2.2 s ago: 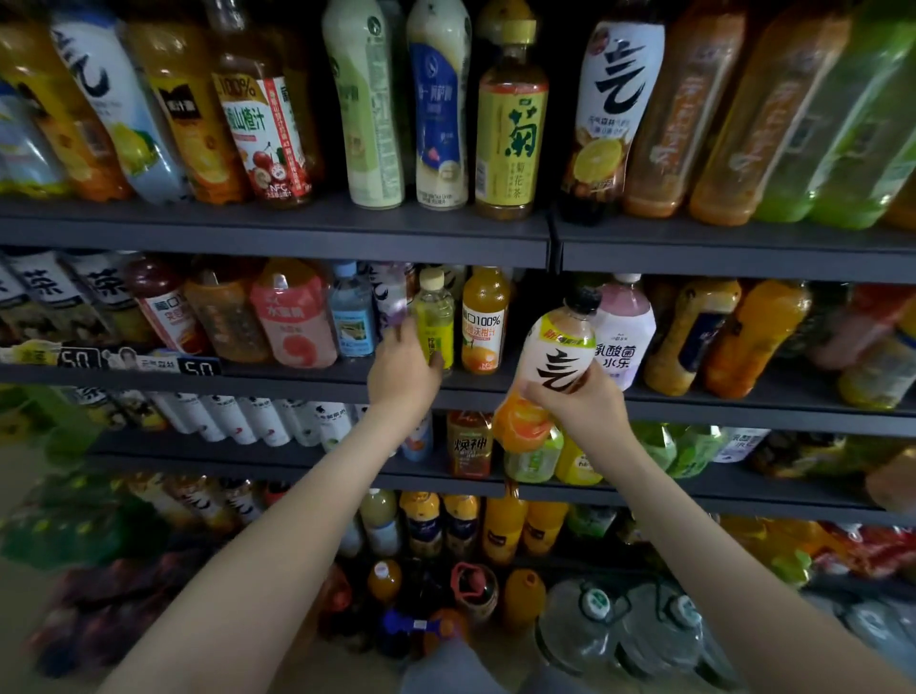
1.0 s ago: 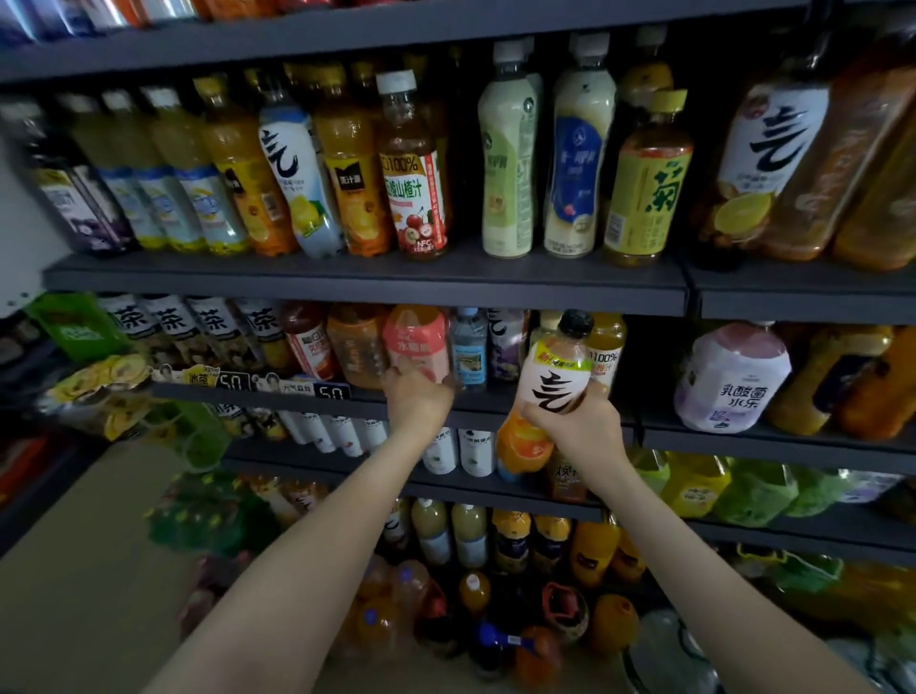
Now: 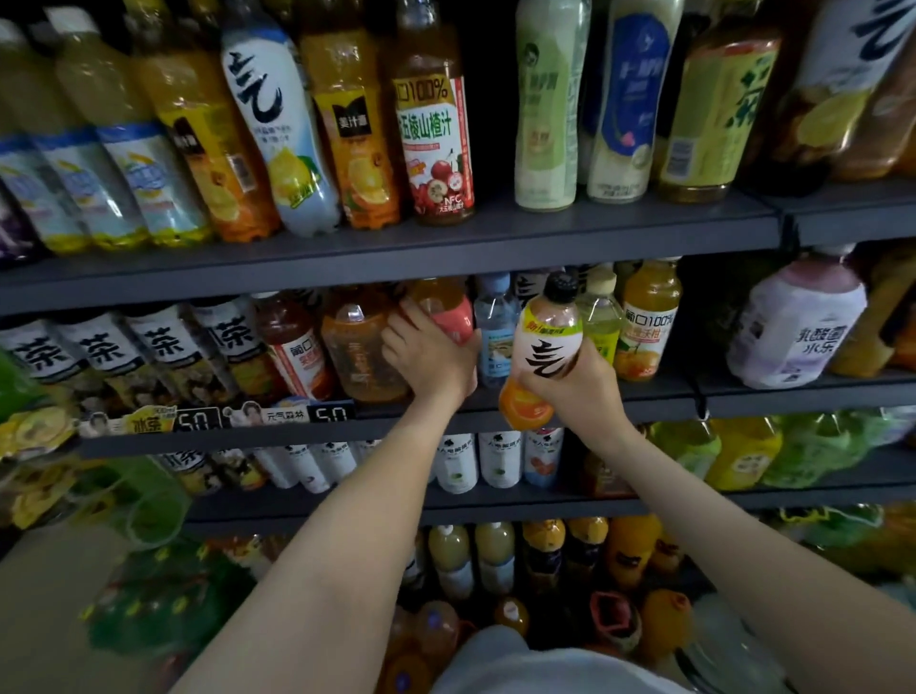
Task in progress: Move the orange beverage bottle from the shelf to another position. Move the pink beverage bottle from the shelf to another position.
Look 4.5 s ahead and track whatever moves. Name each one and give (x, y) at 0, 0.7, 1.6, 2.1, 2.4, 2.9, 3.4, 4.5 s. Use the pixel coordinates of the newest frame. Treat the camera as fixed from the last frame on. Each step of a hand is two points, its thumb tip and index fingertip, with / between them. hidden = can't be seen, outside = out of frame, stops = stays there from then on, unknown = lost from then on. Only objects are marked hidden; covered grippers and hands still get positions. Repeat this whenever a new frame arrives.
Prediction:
orange soda bottle with white label and black cap: (541, 352) (521, 347) (446, 330) (444, 326) (443, 334) stops
large pink peach drink bottle: (444, 318) (415, 377) (367, 389) (346, 386) (352, 406) (659, 461) outside outside
left hand: (481, 329)/(401, 299) (447, 397)/(365, 335) (395, 380)/(321, 341) (381, 378)/(294, 343) (383, 382)/(308, 361) (696, 433)/(611, 383) outside outside
right hand: (514, 372)/(549, 344) (492, 365)/(530, 338) (421, 349)/(465, 332) (425, 341)/(468, 317) (403, 384)/(420, 373) (649, 489)/(673, 442) outside outside

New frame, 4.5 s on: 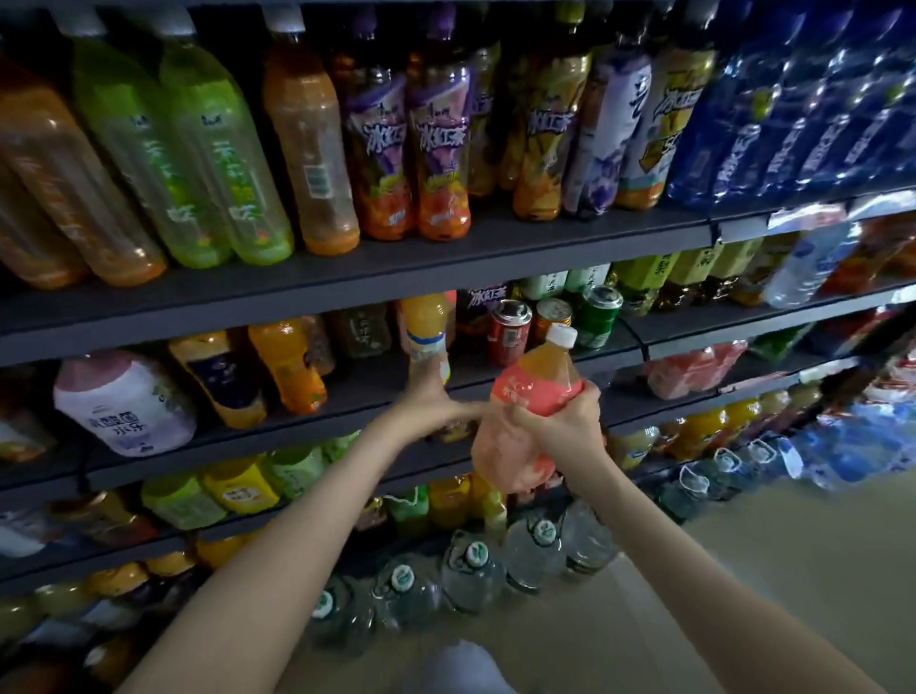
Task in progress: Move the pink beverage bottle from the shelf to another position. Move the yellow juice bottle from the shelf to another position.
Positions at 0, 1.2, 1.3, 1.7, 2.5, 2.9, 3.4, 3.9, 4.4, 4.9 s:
large pink peach drink bottle: (528, 412) (454, 360) (450, 355) (436, 337) stops
yellow juice bottle with blue label and white cap: (425, 336) (344, 364) (344, 367) (357, 386) (247, 476) outside outside outside outside outside
left hand: (505, 403)/(453, 357) (369, 370)/(340, 353) (367, 374)/(341, 356) (375, 395)/(360, 376) (273, 484)/(245, 451) outside outside outside outside outside
right hand: (501, 406)/(569, 382) (422, 363)/(491, 327) (416, 358)/(486, 324) (395, 348)/(472, 311) (229, 496)/(236, 471) outside outside outside outside outside

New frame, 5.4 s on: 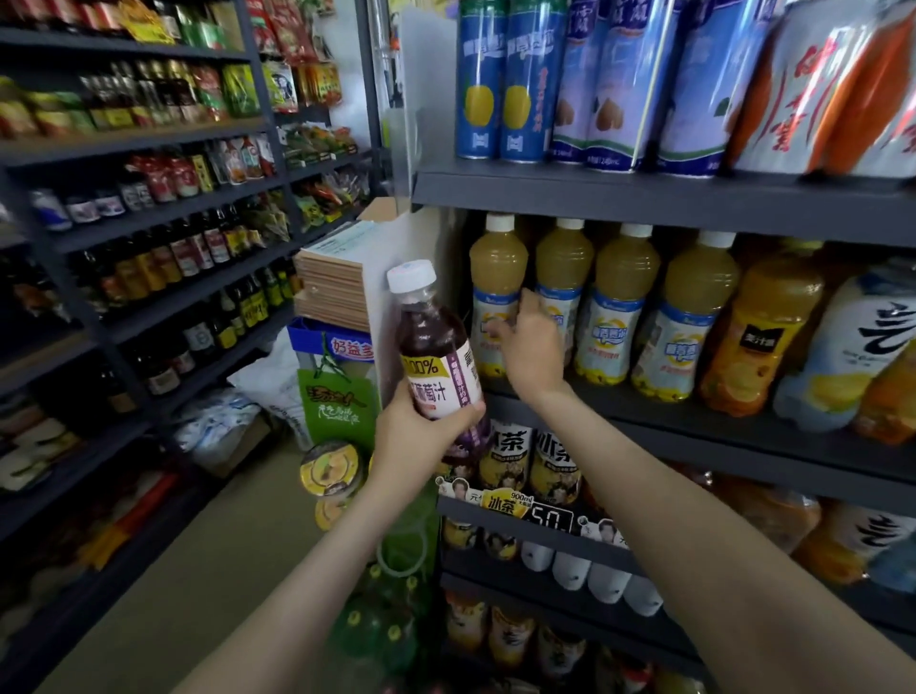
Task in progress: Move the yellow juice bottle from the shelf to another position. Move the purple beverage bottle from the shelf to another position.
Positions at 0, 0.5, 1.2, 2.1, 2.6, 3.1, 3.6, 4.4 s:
dark purple grape juice bottle with white cap: (438, 363) (528, 394) outside hidden hidden hidden hidden hidden
left hand: (479, 408)/(445, 378) (554, 447)/(526, 412) outside unknown
right hand: (494, 320)/(517, 297) (523, 391)/(536, 370) outside unknown

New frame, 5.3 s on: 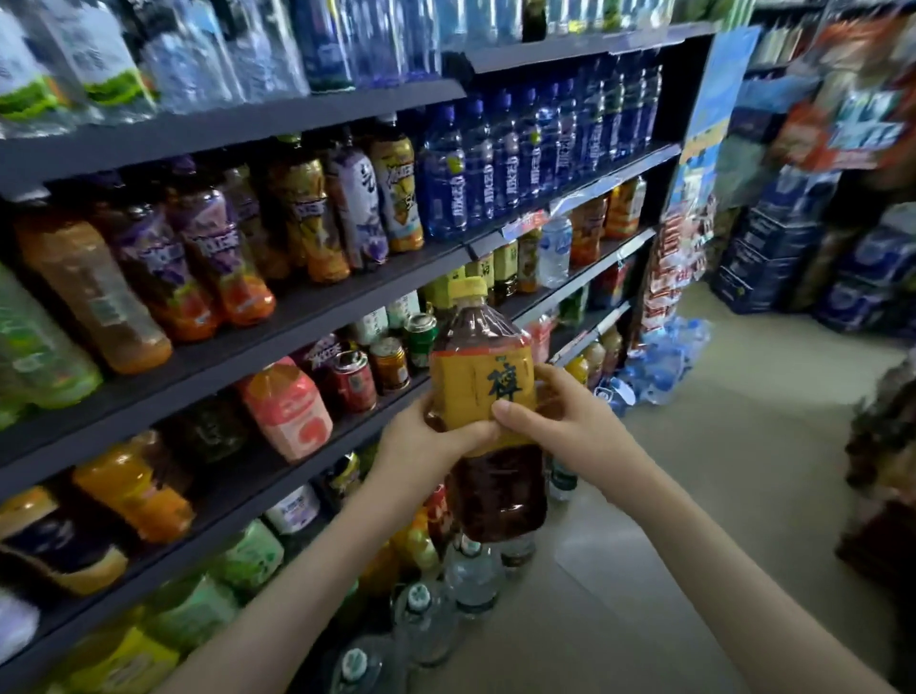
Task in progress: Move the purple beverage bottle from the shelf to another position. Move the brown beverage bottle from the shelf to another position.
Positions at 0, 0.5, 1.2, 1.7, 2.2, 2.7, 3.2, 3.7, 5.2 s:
large brown tea bottle with yellow label and cap: (487, 409) (608, 262) (641, 232) (621, 249) (622, 247) (621, 242) (589, 255) (562, 243) (553, 246)
iced tea bottle with orange-yellow label and white cap: (528, 260) (528, 260) (528, 260) (527, 249) (526, 245) (526, 256) (519, 273) (519, 280) (511, 279)
left hand: (505, 432)/(483, 398) (618, 304)/(583, 267) (571, 275)/(566, 269) (553, 249)/(526, 226) (547, 242)/(527, 224) (549, 239)/(524, 233) (551, 260)/(523, 252) (549, 268)/(520, 257) (537, 261)/(506, 249)
right hand: (488, 404)/(504, 377) (581, 280)/(622, 270) (622, 238)/(639, 233) (602, 255)/(614, 243) (604, 251)/(611, 237) (599, 249)/(607, 235) (566, 258)/(575, 249) (537, 258)/(551, 243) (536, 287)/(550, 242)

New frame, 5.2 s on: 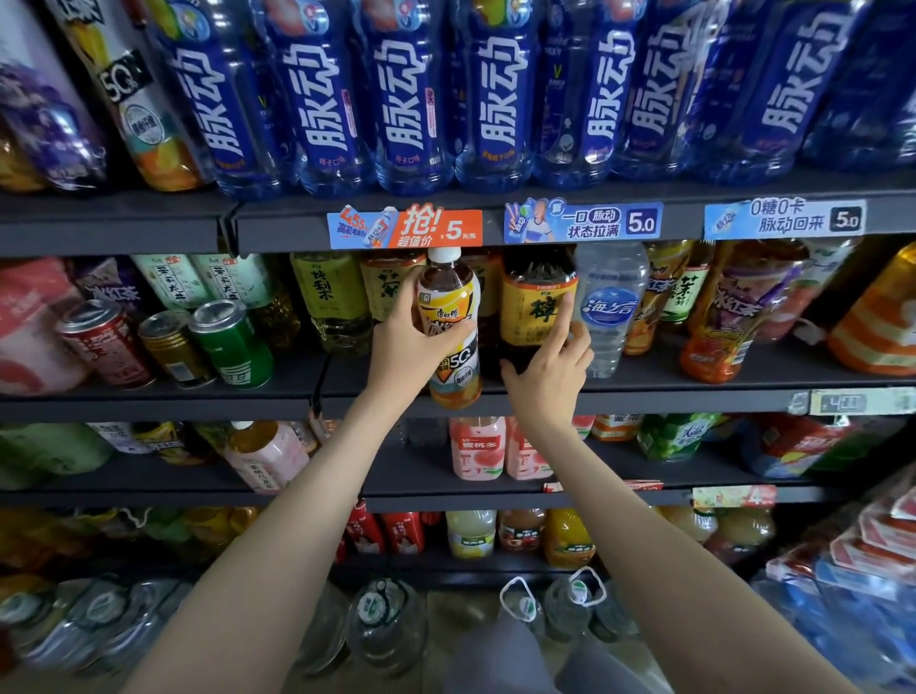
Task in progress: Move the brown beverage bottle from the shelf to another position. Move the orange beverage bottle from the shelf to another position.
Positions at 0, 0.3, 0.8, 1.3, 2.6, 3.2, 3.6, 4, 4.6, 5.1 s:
large brown tea bottle with yellow label and cap: (538, 308) (536, 301) (534, 293) (509, 278) hidden hidden hidden hidden hidden hidden
iced tea bottle with orange-yellow label and white cap: (449, 328) (447, 326) (449, 325) (427, 368) outside (3, 44) (30, 52) outside outside outside
purple grape soda bottle with black cap: (43, 93) (43, 93) (43, 93) (43, 93) (43, 93) (19, 48) outside outside outside outside
left hand: (471, 321)/(426, 266) (467, 318)/(424, 268) (472, 323)/(425, 276) (454, 367)/(424, 312) outside (61, 108)/(1, 79) (1, 128)/outside outside outside outside
right hand: (504, 366)/(568, 297) (499, 370)/(569, 301) (512, 341)/(556, 279) (416, 406)/(444, 367) outside outside/(32, 61) (4, 95)/(86, 52) outside/(35, 44) outside/(49, 51) outside

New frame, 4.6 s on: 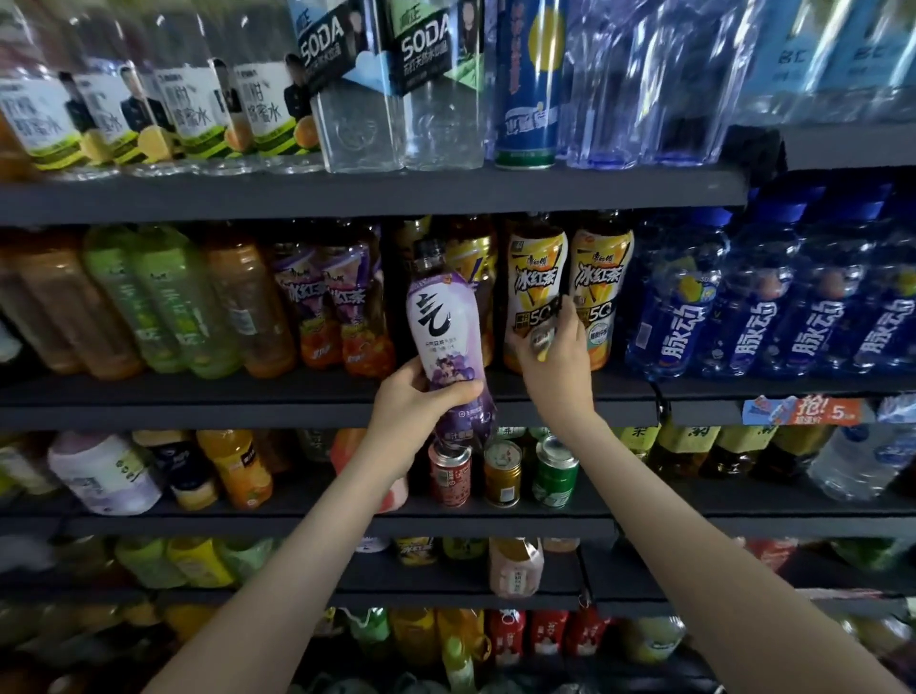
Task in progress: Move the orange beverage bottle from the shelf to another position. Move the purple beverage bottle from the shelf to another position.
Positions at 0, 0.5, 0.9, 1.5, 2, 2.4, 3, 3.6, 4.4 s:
iced tea bottle with orange-yellow label and white cap: (535, 286) (521, 315) (521, 315) hidden hidden hidden hidden hidden hidden
purple grape soda bottle with black cap: (449, 343) (414, 482) (283, 552) outside outside outside outside outside outside
left hand: (477, 391)/(464, 366) (434, 534)/(420, 491) (250, 608)/(241, 563) outside outside outside outside outside outside
right hand: (511, 335)/(562, 296) (392, 503)/(421, 461) (258, 582)/(291, 540) outside outside outside outside outside outside

